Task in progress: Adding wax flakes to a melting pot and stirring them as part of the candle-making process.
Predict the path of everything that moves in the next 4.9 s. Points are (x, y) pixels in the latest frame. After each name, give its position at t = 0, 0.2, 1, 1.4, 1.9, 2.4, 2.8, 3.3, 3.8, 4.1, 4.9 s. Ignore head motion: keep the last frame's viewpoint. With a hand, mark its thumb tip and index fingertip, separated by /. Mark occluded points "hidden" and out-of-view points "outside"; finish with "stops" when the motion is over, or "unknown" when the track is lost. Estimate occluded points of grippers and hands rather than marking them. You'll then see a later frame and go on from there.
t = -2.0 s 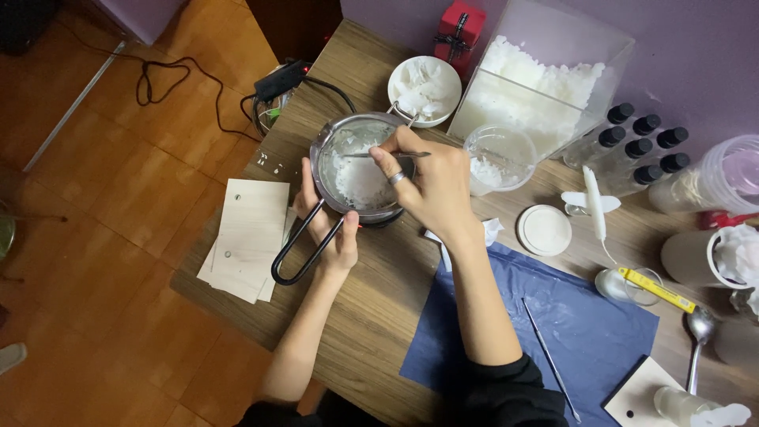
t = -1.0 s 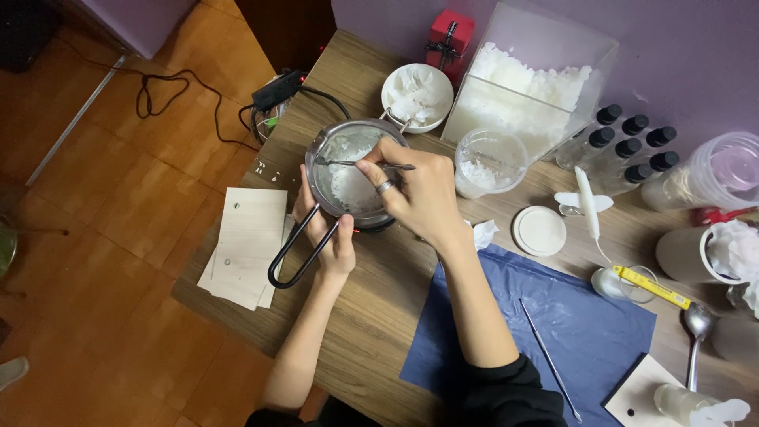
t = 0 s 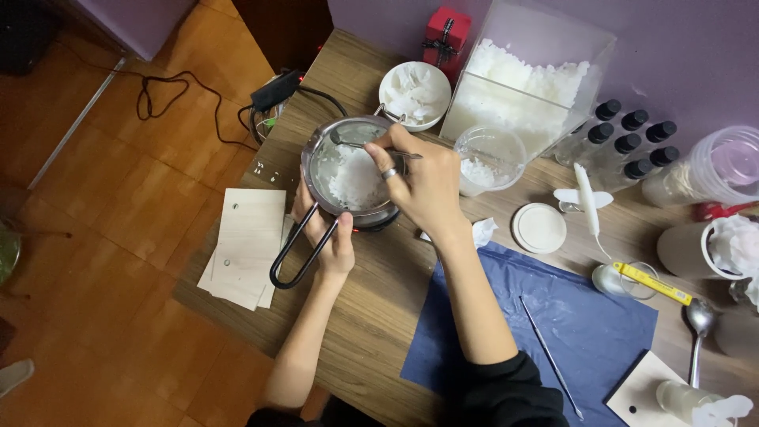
thin metal stirring spatula: (377, 148) (375, 152) (403, 149) (395, 155) (391, 154) (392, 161) (383, 173) (394, 157) (384, 155) (373, 155) (373, 154)
left hand: (349, 215)/(303, 171) (347, 216)/(304, 174) (329, 214)/(303, 165) (392, 239)/(301, 172) (387, 215)/(303, 167) (380, 213)/(321, 174) (382, 214)/(322, 176) (377, 213)/(322, 178) stops
right hand: (369, 149)/(376, 155) (365, 153)/(376, 157) (397, 129)/(398, 146) (389, 135)/(392, 152) (380, 141)/(387, 153) (374, 153)/(380, 160) (368, 163)/(376, 177) (388, 139)/(393, 154) (373, 146)/(376, 160) (364, 153)/(369, 160) (364, 147)/(365, 156)

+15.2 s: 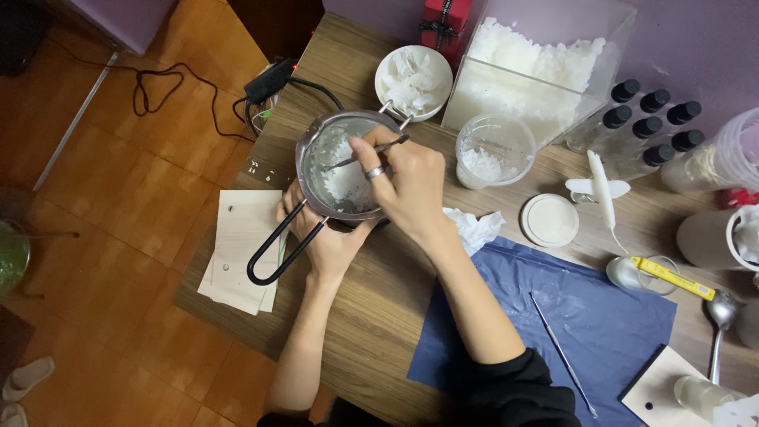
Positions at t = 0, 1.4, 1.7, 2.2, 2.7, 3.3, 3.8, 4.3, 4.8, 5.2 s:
thin metal stirring spatula: (366, 153) (443, 132) (433, 143) (438, 134) (420, 149) (425, 142) (371, 158) (369, 152) (379, 156) (372, 155)
left hand: (380, 212)/(310, 175) (360, 166)/(367, 157) (330, 178)/(344, 190) (336, 169)/(330, 183) (337, 236)/(282, 158) (318, 227)/(304, 206) (326, 216)/(305, 203) (319, 217)/(303, 207) (313, 215)/(301, 207) (311, 220)/(301, 203)
right hand: (356, 138)/(359, 157) (468, 117)/(456, 118) (457, 128)/(446, 132) (437, 116)/(431, 128) (401, 141)/(404, 152) (405, 138)/(404, 153) (364, 140)/(372, 153) (358, 143)/(366, 150) (372, 148)/(382, 160) (361, 139)/(365, 151)

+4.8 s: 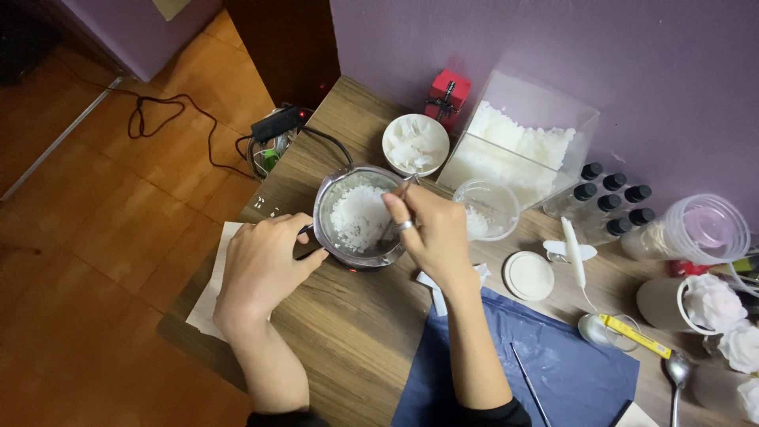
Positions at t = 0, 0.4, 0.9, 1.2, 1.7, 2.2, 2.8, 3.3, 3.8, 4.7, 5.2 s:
thin metal stirring spatula: (391, 205) (386, 204) (421, 189) (408, 194) (401, 216) (398, 199) (396, 207) (390, 211) (379, 204) (387, 198) (379, 207)
left hand: (324, 252)/(313, 243) (320, 256)/(312, 239) (325, 256)/(314, 229) (327, 256)/(316, 218) (327, 255)/(316, 198) (327, 255)/(314, 196) (326, 258)/(314, 197) (328, 259)/(318, 198) (330, 257)/(315, 202) (328, 254)/(316, 207) (328, 253)/(318, 209)
right hand: (387, 198)/(393, 209) (379, 190)/(380, 199) (413, 179)/(409, 191) (396, 189)/(399, 199) (390, 211)/(395, 218) (392, 191)/(389, 200) (392, 202)/(392, 209) (363, 211)/(366, 214) (368, 202)/(374, 204) (379, 188)/(382, 199) (367, 201)/(372, 207)

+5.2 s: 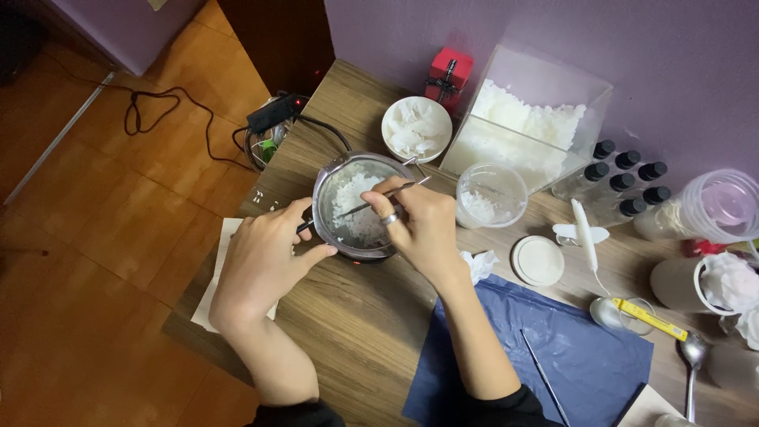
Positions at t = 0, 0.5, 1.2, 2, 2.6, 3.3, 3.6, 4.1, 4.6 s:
right hand: (365, 194)/(371, 200) (361, 199)/(366, 203) (365, 195)/(369, 200) (366, 187)/(374, 197) (373, 183)/(379, 197) (373, 184)/(377, 200) (376, 186)/(381, 203) (382, 184)/(384, 197) (367, 194)/(374, 201)

